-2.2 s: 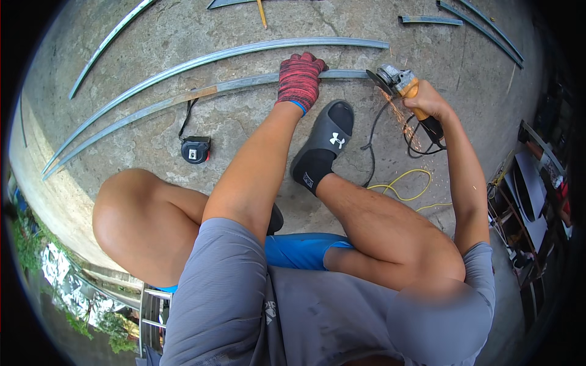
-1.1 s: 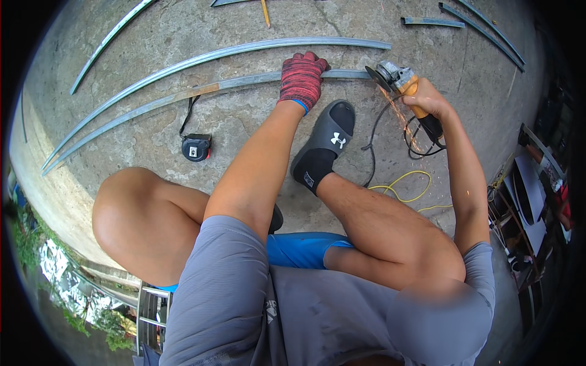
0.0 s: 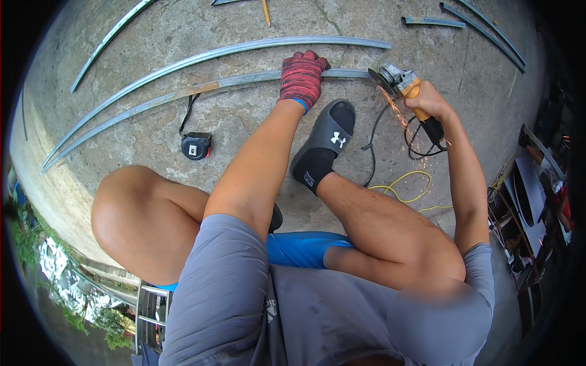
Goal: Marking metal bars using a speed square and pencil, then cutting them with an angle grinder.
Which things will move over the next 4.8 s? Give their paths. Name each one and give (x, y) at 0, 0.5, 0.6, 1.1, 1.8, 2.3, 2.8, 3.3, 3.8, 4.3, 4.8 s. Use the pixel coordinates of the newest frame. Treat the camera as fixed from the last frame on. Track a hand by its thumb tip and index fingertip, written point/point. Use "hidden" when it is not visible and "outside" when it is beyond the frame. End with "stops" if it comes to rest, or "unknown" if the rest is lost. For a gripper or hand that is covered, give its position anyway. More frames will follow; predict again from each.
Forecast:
yellow angle grinder: (413, 94) (413, 95) (414, 96) (414, 96) (416, 96) (412, 93) (412, 92) (410, 91) (413, 95) (430, 103) (435, 104)
right hand: (404, 104)/(407, 101) (404, 104)/(408, 102) (404, 104)/(408, 102) (405, 104)/(408, 101) (407, 105)/(409, 101) (404, 102)/(406, 99) (403, 101)/(406, 97) (403, 101)/(406, 96) (405, 104)/(407, 101) (420, 103)/(420, 98) (425, 105)/(426, 100)

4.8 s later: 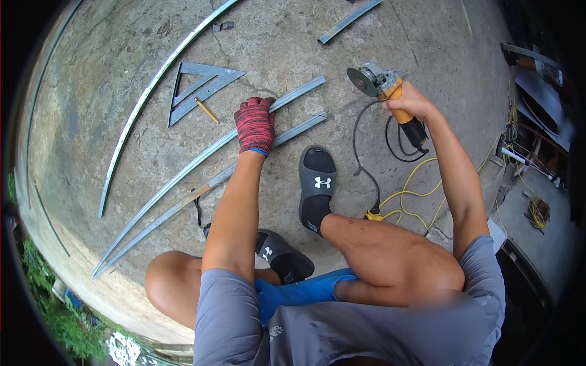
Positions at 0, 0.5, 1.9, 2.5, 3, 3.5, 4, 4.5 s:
yellow angle grinder: (395, 99) (395, 97) (378, 84) (378, 85) (378, 84) (378, 83) stops
right hand: (385, 106)/(386, 100) (384, 103)/(383, 97) (373, 97)/(373, 90) stops

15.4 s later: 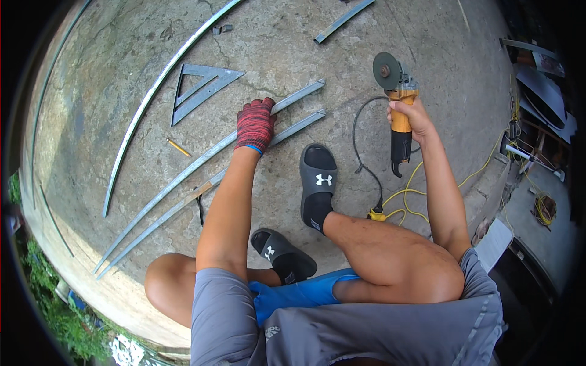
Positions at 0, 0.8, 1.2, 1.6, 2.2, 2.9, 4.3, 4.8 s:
yellow angle grinder: (401, 108) (403, 130) (398, 125) (400, 129) (402, 129) (407, 139) (386, 144) (364, 145)
long metal bar with a tan patch: (208, 186) (208, 186) (208, 186) (210, 188) (225, 181) (252, 154) stops
long galvanized metal bar: (199, 162) (203, 152) (200, 154) (202, 156) (202, 156) (208, 155) (221, 135) (221, 135)
left hand: (274, 118)/(270, 105) (265, 113)/(262, 97) (265, 115)/(260, 101) (277, 144)/(271, 130) (297, 128)/(301, 112) (284, 114)/(287, 95) (164, 168)/(170, 147) (172, 143)/(168, 141)
right hand: (390, 104)/(390, 100) (396, 123)/(394, 117) (393, 119)/(391, 113) (394, 122)/(392, 117) (399, 123)/(395, 116) (403, 129)/(400, 124) (377, 132)/(378, 131) (355, 136)/(356, 138)

